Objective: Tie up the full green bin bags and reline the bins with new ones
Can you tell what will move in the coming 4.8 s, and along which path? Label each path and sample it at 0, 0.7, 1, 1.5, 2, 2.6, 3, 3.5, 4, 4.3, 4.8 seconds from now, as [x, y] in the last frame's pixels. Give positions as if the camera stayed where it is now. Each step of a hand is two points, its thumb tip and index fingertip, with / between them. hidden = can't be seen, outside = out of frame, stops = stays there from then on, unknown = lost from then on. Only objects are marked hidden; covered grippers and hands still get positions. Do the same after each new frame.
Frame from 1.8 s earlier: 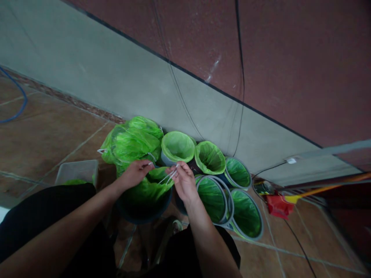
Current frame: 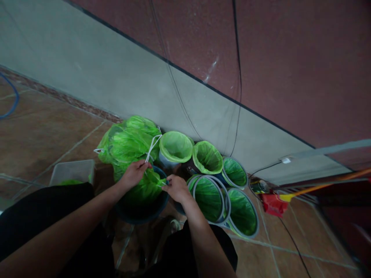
green bin bag with white drawstring: [145, 190] [146, 194] [146, 198] [147, 196] [145, 194] [146, 201] [145, 201] [146, 201] [144, 199] [144, 196] [143, 196]
left hand: [149, 164]/[150, 169] [155, 170]/[156, 176] [158, 177]/[157, 184] [157, 177]/[155, 185] [153, 174]/[154, 179] [157, 192]/[158, 197] [157, 193]/[159, 197] [159, 188]/[156, 195] [158, 181]/[154, 189] [157, 178]/[154, 186] [155, 180]/[156, 182]
right hand: [163, 187]/[166, 184] [162, 183]/[163, 189] [156, 176]/[159, 175] [165, 169]/[164, 177] [160, 189]/[162, 195] [157, 185]/[158, 194] [155, 186]/[156, 195] [153, 181]/[156, 189] [155, 189]/[151, 183] [157, 187]/[157, 188] [155, 186]/[155, 197]

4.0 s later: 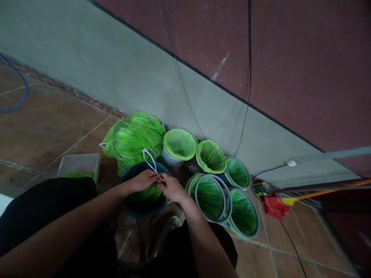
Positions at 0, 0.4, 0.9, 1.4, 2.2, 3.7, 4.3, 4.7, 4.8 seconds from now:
left hand: [162, 177]/[157, 185] [160, 175]/[157, 182] [158, 176]/[159, 178] [156, 181]/[162, 181] [157, 177]/[159, 181] [155, 175]/[151, 179] [161, 167]/[156, 176] [166, 178]/[162, 181] [165, 176]/[161, 180]
right hand: [158, 185]/[155, 179] [160, 183]/[160, 184] [159, 182]/[158, 193] [162, 176]/[164, 180] [163, 179]/[159, 179] [169, 176]/[166, 180] [165, 174]/[163, 177] [172, 161]/[166, 160] [168, 164]/[162, 164]

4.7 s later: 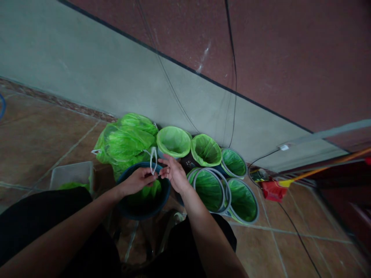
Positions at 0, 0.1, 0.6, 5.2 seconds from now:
green bin bag with white drawstring: [147, 193] [147, 193] [146, 191] [83, 144]
left hand: [160, 177]/[157, 181] [159, 176]/[156, 180] [155, 174]/[152, 174] [30, 121]/[57, 130]
right hand: [165, 159]/[159, 159] [161, 163]/[156, 164] [155, 178]/[153, 180] unknown

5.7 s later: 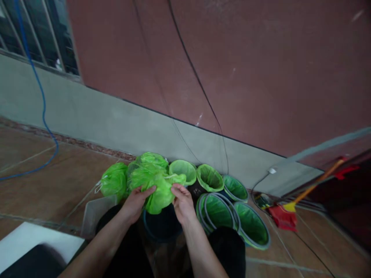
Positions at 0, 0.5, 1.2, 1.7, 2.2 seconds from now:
crumpled empty green bag: [159, 191] [173, 208] [160, 203] [195, 216] [219, 234]
left hand: [160, 186]/[159, 184] [124, 198]/[126, 189] [111, 189]/[128, 187] [181, 200]/[190, 193] [207, 233]/[204, 226]
right hand: [172, 189]/[174, 187] [227, 205]/[231, 203] [237, 214]/[239, 213] [193, 211]/[193, 200] unknown

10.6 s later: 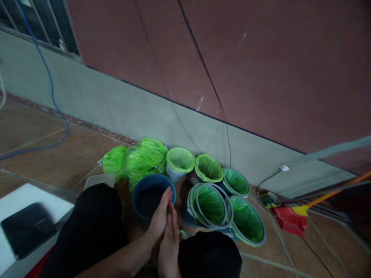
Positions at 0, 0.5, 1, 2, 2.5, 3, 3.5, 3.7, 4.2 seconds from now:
roll of green bin bags: hidden hidden hidden outside outside outside [72, 246] [108, 273] [124, 254]
left hand: [167, 195]/[172, 190] [171, 202]/[172, 203] [146, 184]/[146, 183] outside outside outside outside/[53, 249] outside/[73, 270] outside/[43, 262]
right hand: [169, 215]/[167, 202] [236, 184]/[225, 191] unknown

